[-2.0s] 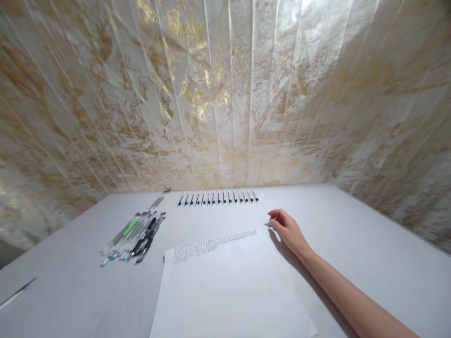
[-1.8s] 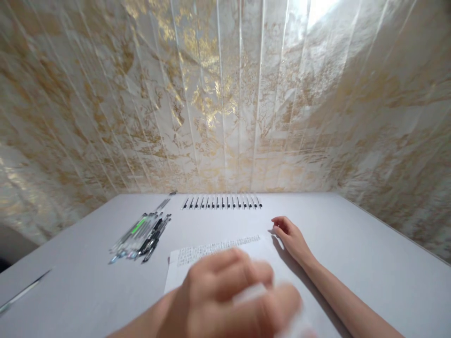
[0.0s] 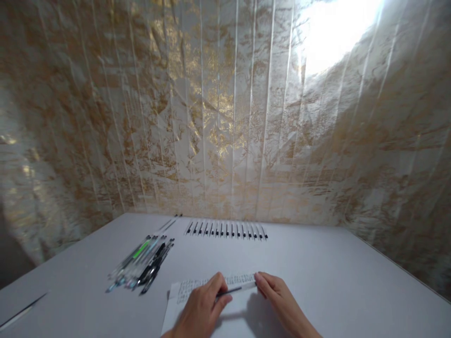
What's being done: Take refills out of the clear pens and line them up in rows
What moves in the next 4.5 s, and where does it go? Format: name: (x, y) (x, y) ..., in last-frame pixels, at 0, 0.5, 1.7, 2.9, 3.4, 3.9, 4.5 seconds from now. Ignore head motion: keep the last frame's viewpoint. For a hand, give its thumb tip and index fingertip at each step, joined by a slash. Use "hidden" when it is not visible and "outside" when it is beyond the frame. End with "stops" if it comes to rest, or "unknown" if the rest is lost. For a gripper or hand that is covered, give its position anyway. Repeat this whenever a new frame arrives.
clear pen barrel with black end: (238, 288) (241, 287) (239, 283) (255, 255) (263, 245) hidden hidden
black ink refill: (233, 290) (236, 290) (233, 288) (259, 256) (266, 237) (274, 228) (272, 232)
left hand: (225, 296)/(225, 300) (224, 293)/(225, 303) (233, 297)/(236, 291) (255, 267)/(254, 274) (269, 248)/(267, 261) (270, 299)/(269, 274) (268, 278)/(270, 265)
right hand: (255, 273)/(265, 295) (254, 273)/(264, 293) (250, 272)/(244, 274) (261, 236)/(258, 245) (261, 223)/(264, 228) (270, 227)/(272, 232) (275, 243)/(272, 235)

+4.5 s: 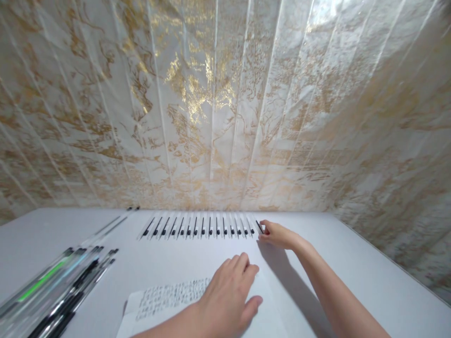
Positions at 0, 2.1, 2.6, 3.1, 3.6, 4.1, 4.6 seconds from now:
clear pen barrel with black end: hidden hidden (217, 286) (212, 271) (212, 270) (262, 224) (259, 225)
right hand: (262, 238)/(258, 228) (263, 240)/(254, 226) (261, 237)/(254, 223) (220, 278)/(211, 270) (214, 277)/(205, 268) (263, 226)/(259, 221) (260, 227)/(254, 220)

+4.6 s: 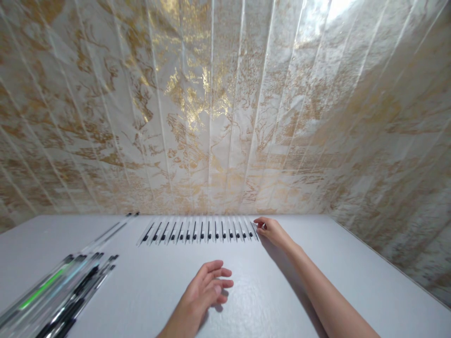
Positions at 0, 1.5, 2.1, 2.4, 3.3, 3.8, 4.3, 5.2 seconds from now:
clear pen barrel with black end: (118, 230) (118, 230) (118, 230) (118, 230) (136, 235) (145, 237) outside outside
black ink refill: (116, 232) (116, 232) (116, 232) (116, 232) (135, 235) (145, 237) outside outside
left hand: (222, 279)/(224, 267) (222, 283)/(225, 270) (222, 283)/(225, 269) (221, 282)/(225, 269) (144, 230)/(145, 229) (146, 243)/(149, 246) outside (189, 329)/outside
right hand: (259, 230)/(253, 224) (263, 234)/(260, 234) (263, 236)/(257, 234) (263, 236)/(257, 234) (255, 228)/(268, 239) (240, 252)/(250, 272) (234, 298)/(247, 320) (237, 299)/(250, 317)

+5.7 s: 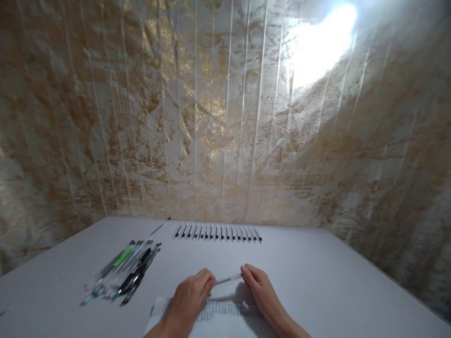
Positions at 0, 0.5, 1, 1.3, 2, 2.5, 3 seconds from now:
clear pen barrel with black end: (228, 279) (230, 275) (225, 270) (226, 273) (231, 253) hidden hidden
black ink refill: (225, 281) (225, 278) (222, 272) (226, 273) (234, 254) (272, 233) (262, 235)
left hand: (212, 284)/(215, 289) (210, 280)/(213, 295) (214, 276)/(216, 283) (215, 280)/(215, 282) (234, 265)/(230, 273) (237, 274)/(237, 280) (239, 276)/(237, 285)
right hand: (241, 266)/(250, 283) (244, 263)/(247, 276) (235, 271)/(229, 267) (250, 259)/(240, 262) (234, 243)/(237, 249) (263, 231)/(269, 236) (268, 240)/(266, 238)

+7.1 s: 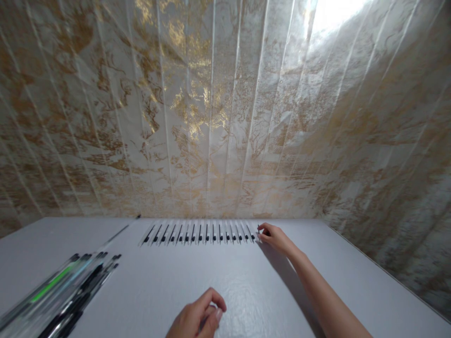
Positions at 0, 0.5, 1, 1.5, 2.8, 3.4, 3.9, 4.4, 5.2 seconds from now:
right hand: (260, 237)/(257, 232) (263, 236)/(255, 229) (261, 232)/(255, 228) (264, 232)/(256, 226) (262, 232)/(259, 228) (262, 231)/(258, 226) (265, 234)/(265, 238) (266, 237)/(261, 236) (263, 238)/(259, 235)

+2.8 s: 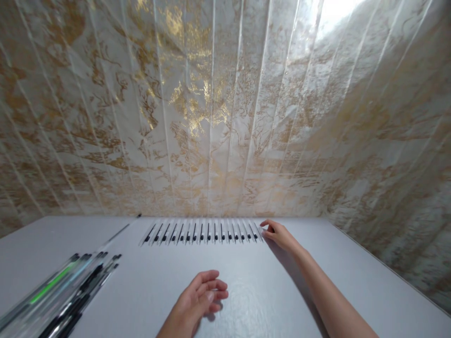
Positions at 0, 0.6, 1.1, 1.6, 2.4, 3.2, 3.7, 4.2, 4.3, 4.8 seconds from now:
left hand: (212, 285)/(218, 276) (215, 285)/(219, 278) (216, 287)/(220, 279) (215, 289)/(220, 280) (215, 288)/(220, 280) (219, 291)/(222, 282) (220, 292)/(222, 283) (220, 293)/(222, 283) (220, 293)/(222, 283) (137, 233)/(140, 227)
right hand: (265, 230)/(261, 226) (264, 230)/(261, 224) (268, 233)/(267, 236) (269, 236)/(264, 234) (266, 236)/(262, 234) (268, 236)/(263, 235) (267, 236)/(262, 234) (267, 237)/(262, 236) (267, 236)/(263, 236) (275, 240)/(271, 240)

